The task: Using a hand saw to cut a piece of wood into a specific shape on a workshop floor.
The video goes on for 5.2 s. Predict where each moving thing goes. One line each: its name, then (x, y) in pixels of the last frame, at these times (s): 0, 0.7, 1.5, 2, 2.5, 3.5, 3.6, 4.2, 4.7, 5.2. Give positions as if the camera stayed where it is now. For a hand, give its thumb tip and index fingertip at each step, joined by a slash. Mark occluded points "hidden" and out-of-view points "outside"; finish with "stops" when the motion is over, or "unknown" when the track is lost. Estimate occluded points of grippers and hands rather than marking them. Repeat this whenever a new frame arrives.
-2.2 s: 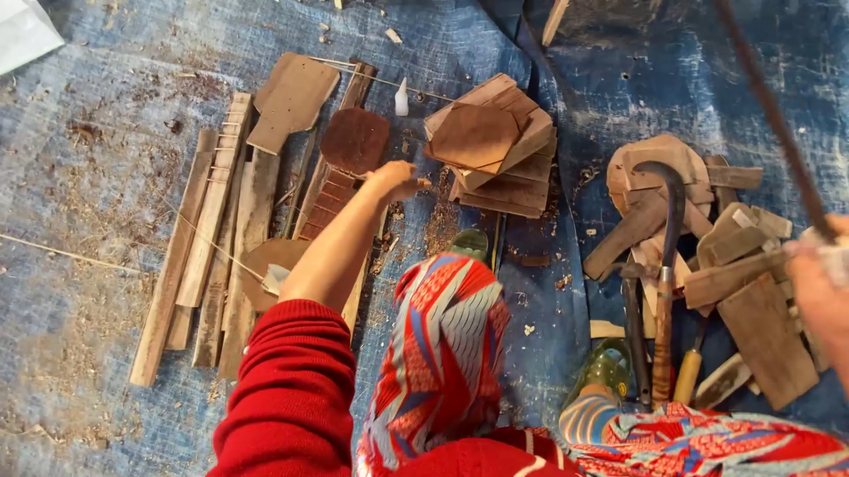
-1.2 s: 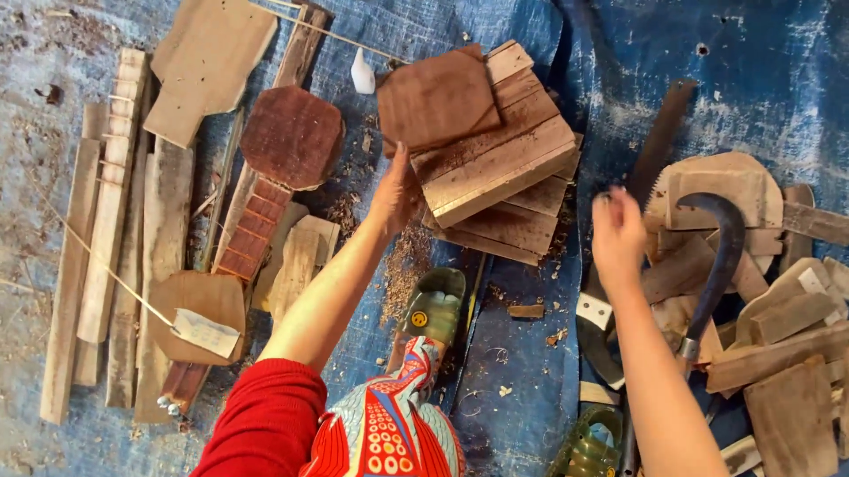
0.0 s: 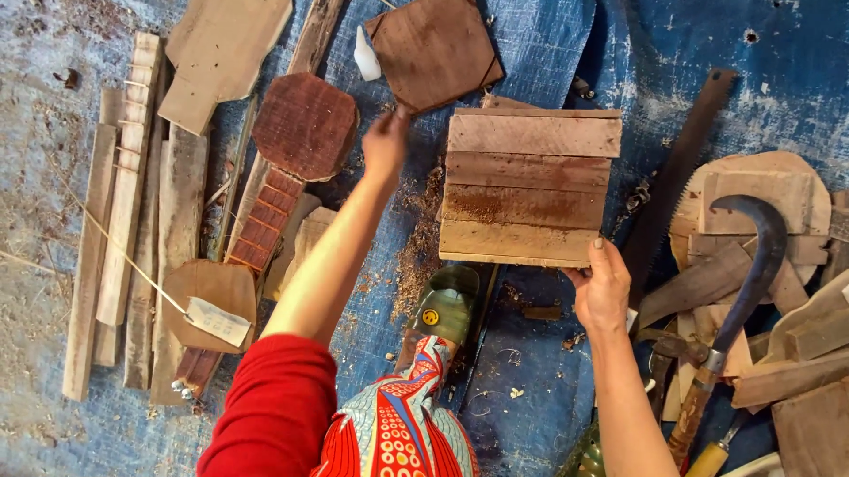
hand saw: (662, 201) (662, 201) (662, 201) (662, 201) (647, 229) (641, 219) (641, 219) (645, 228) (678, 239) (587, 220)
dark brown square wood piece with scored corners: (432, 50) (448, 30) (517, 154) (507, 157) (497, 164) (511, 158) (511, 158) (520, 152) (515, 159) (516, 151)
square slatted wooden board: (528, 187) (524, 185) (531, 199) (531, 199) (531, 199) (534, 198) (534, 199) (542, 208) stops
left hand: (414, 115)/(408, 115) (398, 57)/(403, 57) (457, 162)/(453, 129) (570, 147)/(564, 108) (545, 164)/(544, 112) (458, 179)/(443, 171) (455, 181)/(440, 173) (568, 185)/(571, 139) (564, 175)/(568, 141) (571, 166)/(575, 118)
right hand: (596, 241)/(594, 235) (604, 260)/(598, 254) (613, 356)/(646, 352) (595, 340)/(639, 325) (583, 343)/(624, 325) (554, 229)/(582, 208) (554, 227)/(583, 207) (587, 355)/(624, 338) (594, 359)/(608, 359) (537, 362)/(556, 351)

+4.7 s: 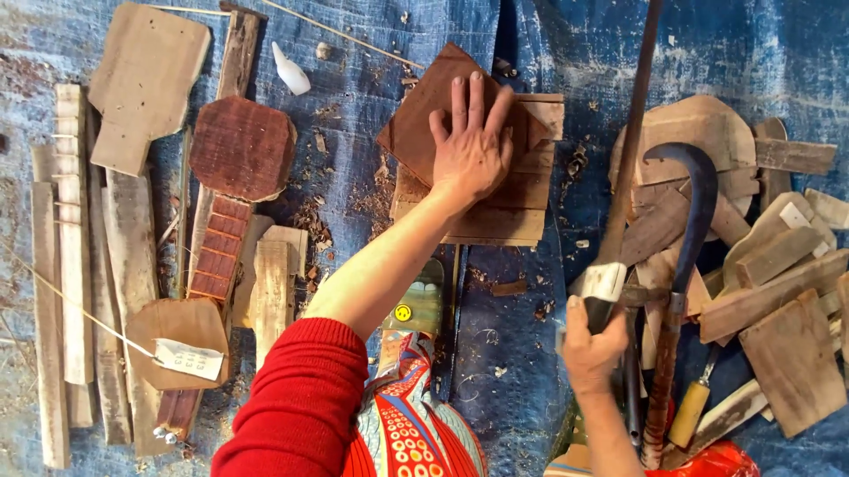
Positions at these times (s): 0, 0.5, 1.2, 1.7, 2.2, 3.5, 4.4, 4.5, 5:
hand saw: (625, 170) (536, 172) (532, 139) (533, 143) (531, 157) (537, 129) (535, 207) (537, 187) (533, 194)
dark brown square wood piece with scored corners: (460, 129) (459, 121) (453, 120) (456, 112) (453, 118) (461, 111) (459, 105) stops
left hand: (506, 133)/(503, 99) (510, 123)/(503, 75) (508, 123)/(497, 77) (509, 142)/(497, 93) (505, 135)/(497, 87) (513, 131)/(506, 84) (510, 126)/(499, 80) stops
right hand: (571, 304)/(585, 301) (519, 319)/(535, 305) (517, 265)/(530, 264) (514, 270)/(527, 259) (517, 288)/(530, 281) (519, 265)/(533, 264) (517, 342)/(529, 337) (520, 318)/(533, 310) (519, 332)/(535, 321)

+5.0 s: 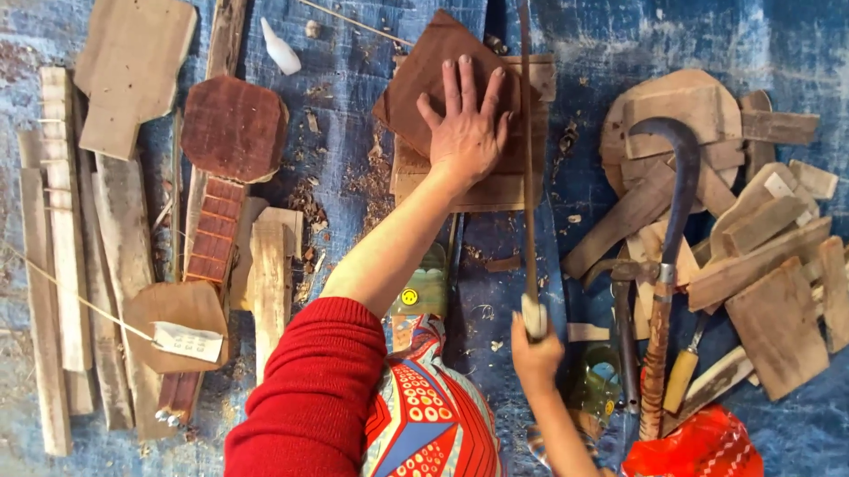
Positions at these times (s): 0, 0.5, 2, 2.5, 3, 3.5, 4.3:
hand saw: (528, 183) (529, 185) (529, 165) (524, 162) (527, 154) (528, 135) (533, 135)
left hand: (502, 119)/(492, 74) (505, 116)/(494, 71) (505, 112)/(494, 69) (507, 113)/(496, 69) (508, 101)/(497, 58) (509, 98)/(498, 54) (509, 106)/(498, 60)
right hand: (518, 319)/(533, 308) (516, 322)/(529, 314) (514, 297)/(526, 292) (513, 290)/(527, 285) (512, 291)/(523, 292) (514, 279)/(526, 272) (521, 271)/(532, 265)

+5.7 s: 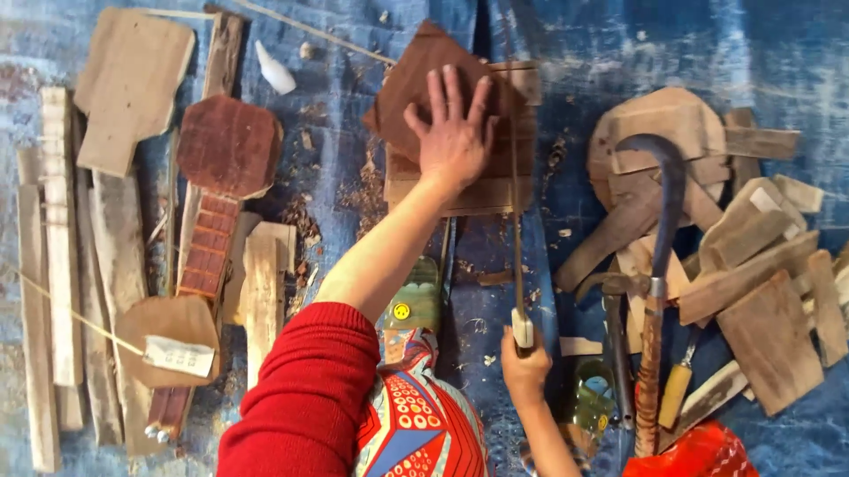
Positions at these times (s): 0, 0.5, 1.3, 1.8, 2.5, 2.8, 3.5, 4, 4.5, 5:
hand saw: (516, 196) (515, 195) (509, 118) (508, 119) (517, 183) (513, 123) (510, 186) (511, 180) (513, 177) (511, 163)
left hand: (488, 116)/(477, 77) (488, 114)/(476, 73) (494, 112)/(484, 71) (489, 114)/(482, 73) (495, 102)/(486, 61) (497, 112)/(487, 73) stops
right hand: (507, 319)/(520, 309) (506, 318)/(520, 309) (509, 239)/(522, 231) (507, 236)/(520, 229) (506, 304)/(521, 299) (510, 240)/(522, 231) (499, 305)/(509, 300) (499, 303)/(509, 302) (500, 296)/(517, 288) (501, 286)/(513, 292)

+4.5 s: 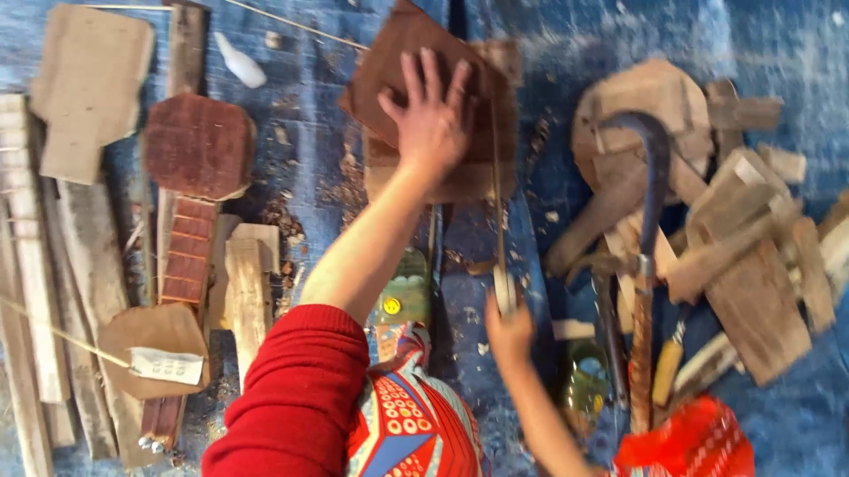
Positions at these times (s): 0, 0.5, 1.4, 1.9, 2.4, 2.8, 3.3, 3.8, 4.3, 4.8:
hand saw: (497, 166) (494, 151) (495, 174) (490, 113) (493, 103) (497, 170) (503, 188) (577, 172) (531, 158) (531, 158)
dark brown square wood piece with scored corners: (418, 85) (415, 80) (405, 85) (413, 89) (414, 81) (413, 92) (422, 86) (427, 91) (415, 100) (377, 99)
curved billhook with wooden handle: (646, 264) (646, 264) (646, 264) (646, 264) (646, 264) (646, 264) (646, 264) (646, 264) (626, 246) (624, 247)
left hand: (475, 95)/(464, 57) (472, 93)/(461, 57) (457, 99)/(447, 59) (471, 115)/(459, 79) (472, 107)/(461, 73) (468, 112)/(460, 78) (473, 109)/(467, 77) (436, 85)/(402, 31) (375, 96)/(347, 55) (324, 101)/(333, 98)
right hand: (491, 286)/(507, 278) (491, 277)/(504, 281) (503, 300)/(516, 288) (490, 229)/(503, 225) (494, 228)/(508, 225) (497, 298)/(507, 296) (501, 332)/(514, 321) (575, 288)/(593, 277) (595, 294)/(620, 283) (622, 296)/(633, 289)

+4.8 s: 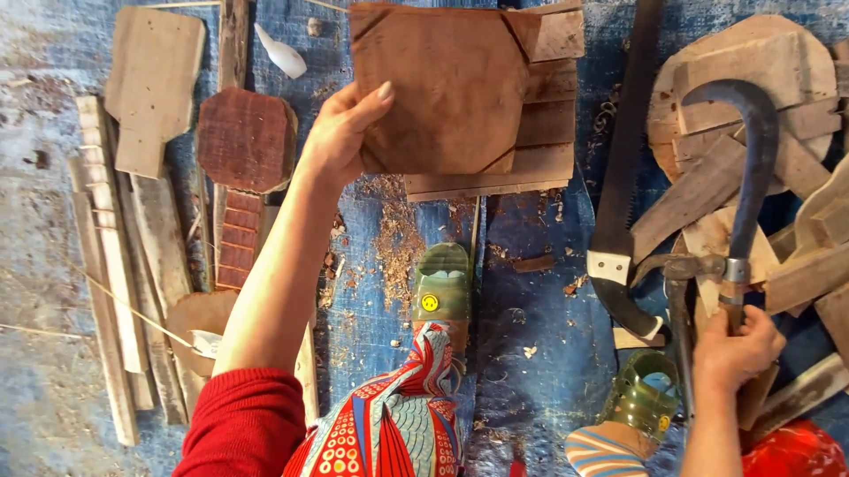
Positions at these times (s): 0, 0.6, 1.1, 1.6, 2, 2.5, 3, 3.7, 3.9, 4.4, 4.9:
dark brown square wood piece with scored corners: (442, 90) (429, 119) (449, 118) (439, 98) (438, 106) (450, 96) (459, 94) (459, 106) (467, 112) (470, 112) (482, 154)
curved billhook with wooden handle: (736, 268) (758, 271) (688, 238) (599, 225) (576, 222) (589, 228) (587, 233) (588, 244) (589, 244) (596, 285) outside
left hand: (384, 96)/(396, 90) (377, 128)/(375, 107) (404, 173)/(405, 123) (426, 113)/(413, 63) (429, 130)/(416, 79) (435, 125)/(421, 78) (439, 122)/(430, 72) (432, 126)/(432, 96) (443, 142)/(436, 108) (435, 117)/(435, 75) (466, 164)/(448, 138)
right hand: (725, 318)/(741, 312) (735, 305)/(760, 296) (646, 275)/(687, 240) (602, 260)/(628, 214) (588, 257)/(605, 215) (594, 263)/(621, 216) (601, 261)/(613, 216) (605, 261)/(621, 223) (595, 271)/(615, 235) (574, 276)/(590, 233) outside

